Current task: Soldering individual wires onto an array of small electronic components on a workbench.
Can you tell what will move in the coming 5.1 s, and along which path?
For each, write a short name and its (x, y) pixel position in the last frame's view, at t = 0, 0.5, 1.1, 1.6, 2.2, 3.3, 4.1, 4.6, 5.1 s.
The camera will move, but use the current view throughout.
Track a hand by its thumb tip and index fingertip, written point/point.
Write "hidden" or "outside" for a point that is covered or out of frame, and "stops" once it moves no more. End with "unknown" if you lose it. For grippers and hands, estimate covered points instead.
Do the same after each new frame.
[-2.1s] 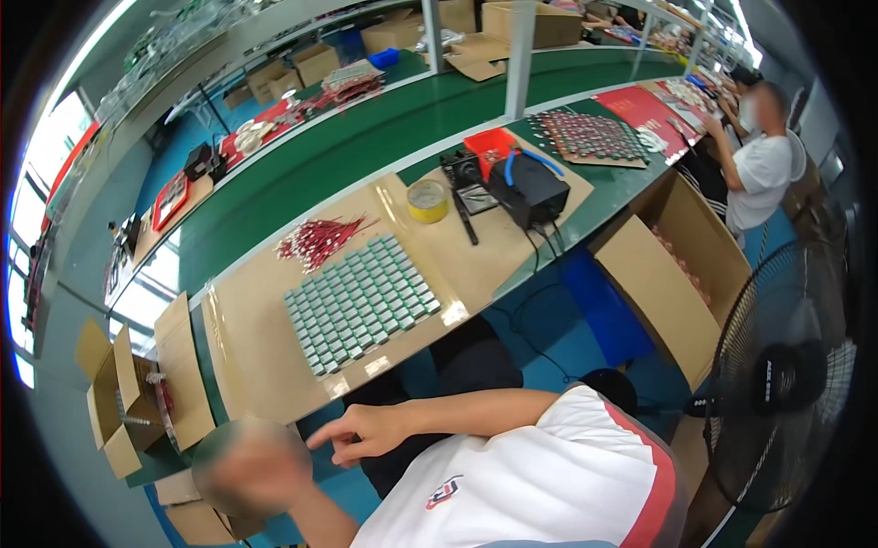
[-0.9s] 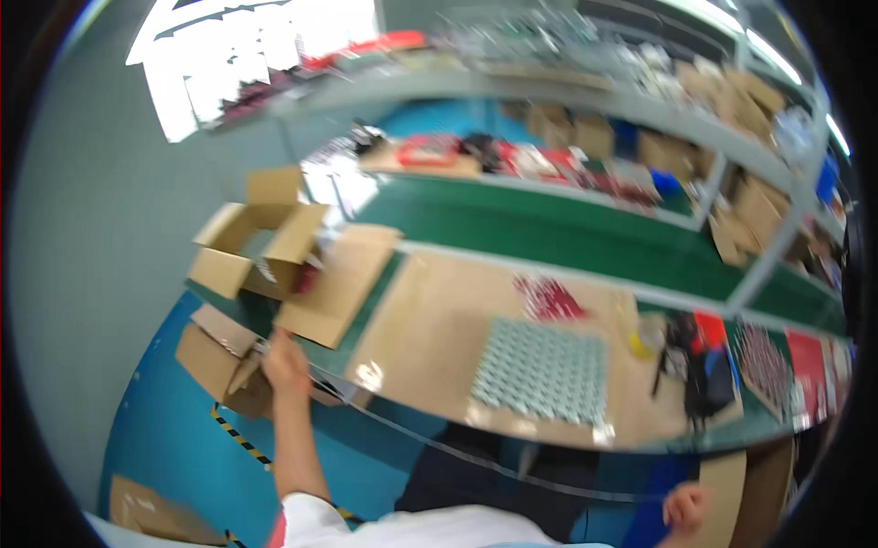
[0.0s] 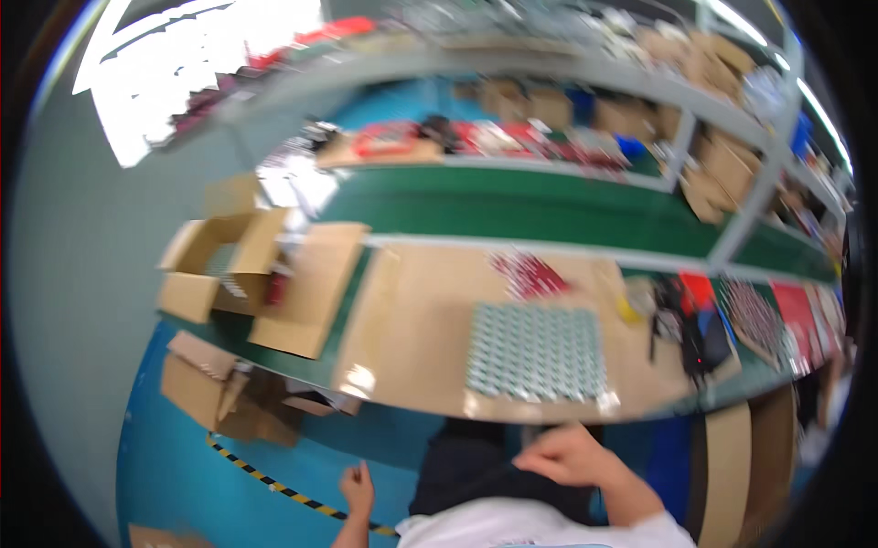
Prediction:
black soldering iron: (690, 342) (690, 342) (687, 315) (687, 310) (597, 296) (592, 297) (598, 296) (644, 341) (695, 290)
thin silver solder wire: (511, 443) (525, 436) (547, 277) (519, 279) (517, 285) (523, 293) (521, 290) (512, 275) (462, 260)
left hand: (367, 469)/(368, 478) (510, 438)/(515, 431) (539, 280)/(534, 283) (513, 281)/(510, 284) (510, 288)/(506, 290) (516, 295)/(511, 296) (515, 293)/(511, 294) (507, 276)/(501, 280) (456, 263)/(451, 268)
right hand: (522, 465)/(519, 462) (545, 435)/(549, 438) (693, 318)/(689, 316) (708, 314)/(700, 311) (610, 290)/(595, 291) (605, 288)/(590, 293) (608, 288)/(595, 291) (637, 332)/(643, 317) (703, 283)/(690, 280)

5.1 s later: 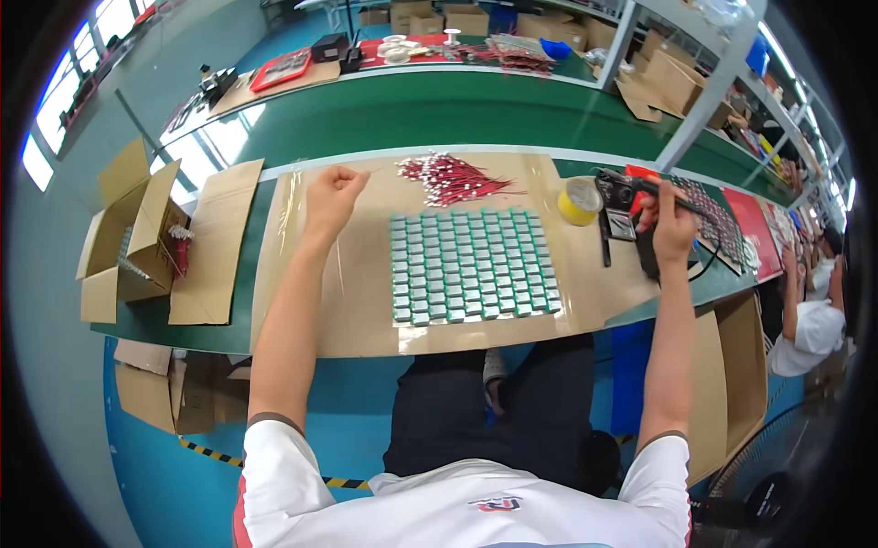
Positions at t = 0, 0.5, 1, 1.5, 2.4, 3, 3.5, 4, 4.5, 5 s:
black soldering iron: (650, 189) (474, 168) (456, 203) (449, 209) stops
thin silver solder wire: (368, 174) (340, 268) (334, 271) stops
left hand: (361, 177)/(356, 185) (374, 202)/(370, 207) (367, 212)/(360, 216) (364, 219)/(360, 221) (367, 225)/(361, 225) (369, 221)/(362, 224) stops
right hand: (659, 182)/(642, 179) (488, 157)/(474, 152) (465, 199)/(451, 190) (458, 205)/(444, 198) (454, 210)/(441, 201) (454, 208)/(442, 200) (452, 210)/(439, 200) (456, 208)/(442, 197) stops

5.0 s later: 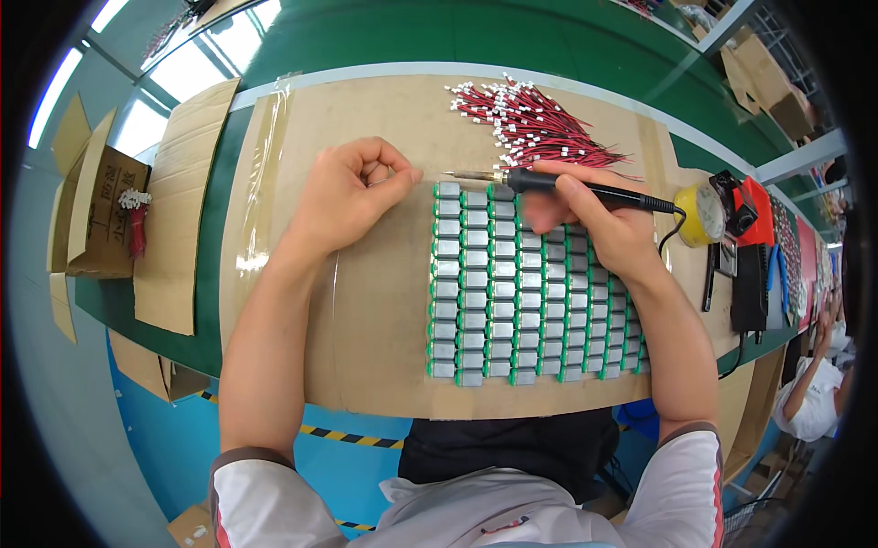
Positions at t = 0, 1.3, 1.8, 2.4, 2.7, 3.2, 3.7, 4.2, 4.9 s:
black soldering iron: (543, 182) (538, 196) (536, 195) (550, 184) (567, 175) (543, 187) (537, 194) stops
thin silver solder wire: (336, 267) (336, 267) (335, 266) (342, 265) (352, 250) (341, 278) (345, 283) stops
left hand: (408, 176)/(398, 181) (405, 188)/(395, 190) (407, 188)/(399, 191) (408, 161)/(389, 174) (401, 120)/(378, 146) (400, 182)/(392, 188) (405, 195)/(397, 199) (410, 195)/(399, 200) (414, 195)/(404, 202)
right hand: (561, 185)/(538, 163) (548, 197)/(528, 180) (546, 198)/(527, 181) (565, 181)/(541, 158) (577, 185)/(552, 153) (557, 185)/(540, 169) (554, 192)/(533, 176) stops

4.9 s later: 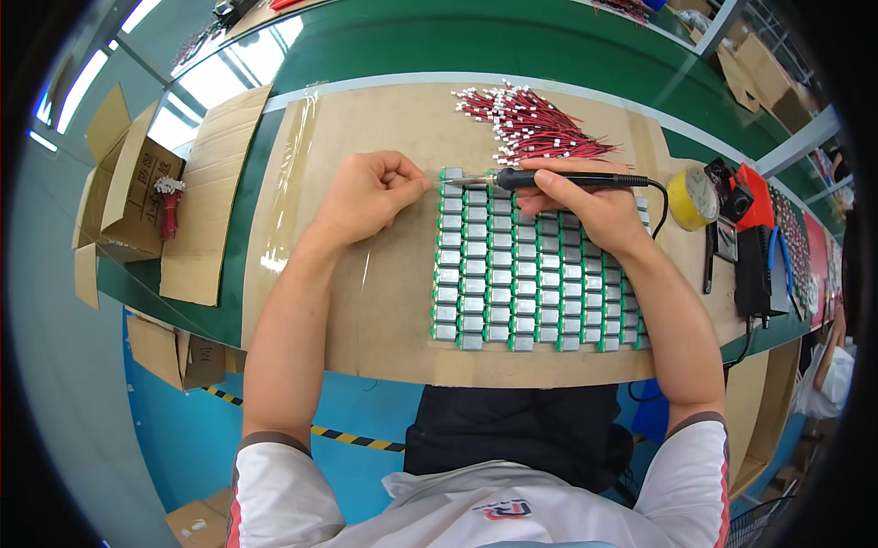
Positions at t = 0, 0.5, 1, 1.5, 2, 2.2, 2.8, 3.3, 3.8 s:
black soldering iron: (530, 179) (584, 164) (534, 184) (528, 186) (531, 182) (531, 185) (530, 195) stops
left hand: (424, 184)/(415, 190) (409, 137)/(386, 156) (420, 180)/(413, 186) (421, 184)/(415, 192) (417, 175)/(409, 182) (408, 171)/(398, 178) (417, 191)/(410, 197) stops
right hand: (543, 177)/(524, 164) (594, 173)/(573, 147) (545, 186)/(528, 171) (541, 190)/(525, 174) (545, 187)/(526, 168) (545, 189)/(527, 171) (542, 198)/(525, 182) stops

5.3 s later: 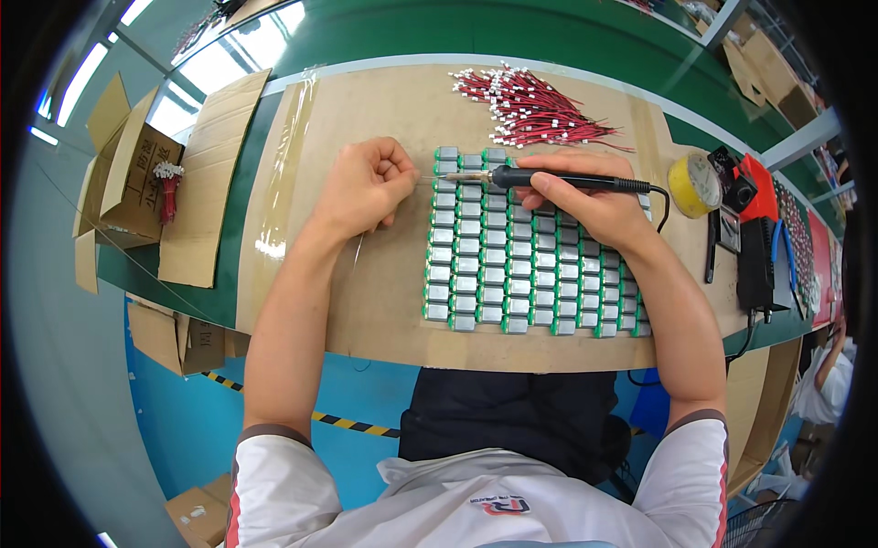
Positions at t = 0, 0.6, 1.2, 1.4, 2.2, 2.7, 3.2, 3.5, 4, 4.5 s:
black soldering iron: (525, 178) (526, 177) (527, 180) (528, 183) (525, 184) (534, 175) (542, 183) (550, 194) (604, 167) (543, 183)
thin silver solder wire: (359, 247) (360, 246) (353, 251) (358, 250) (360, 252) (361, 247) (517, 224) (527, 226) (364, 265) (362, 274)
left hand: (411, 176)/(404, 181) (417, 176)/(407, 183) (411, 180)/(400, 180) (413, 187)/(405, 187) (414, 185)/(406, 189) (416, 176)/(405, 183) (522, 227)/(508, 233) (522, 228)/(511, 236) (406, 179)/(405, 187) (408, 183)/(403, 185)
right hand: (536, 182)/(521, 163) (538, 182)/(521, 163) (539, 182)/(524, 164) (539, 186)/(523, 167) (536, 187)/(520, 170) (544, 180)/(527, 161) (531, 237)/(535, 207) (540, 242)/(544, 227) (585, 187)/(566, 141) (551, 189)/(530, 164)

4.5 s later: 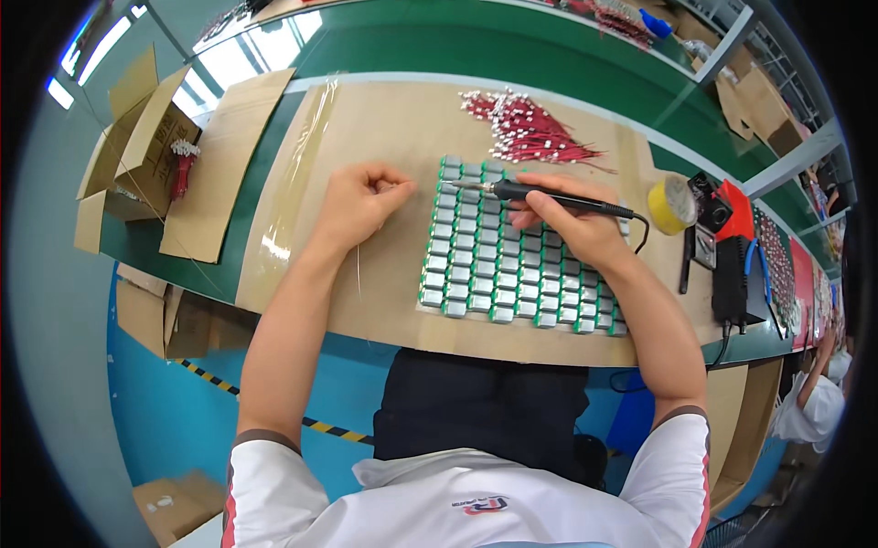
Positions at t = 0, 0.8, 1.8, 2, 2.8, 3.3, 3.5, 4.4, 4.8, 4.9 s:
black soldering iron: (528, 193) hidden (520, 203) (519, 200) (516, 209) (516, 209) (516, 209) (517, 203) stops

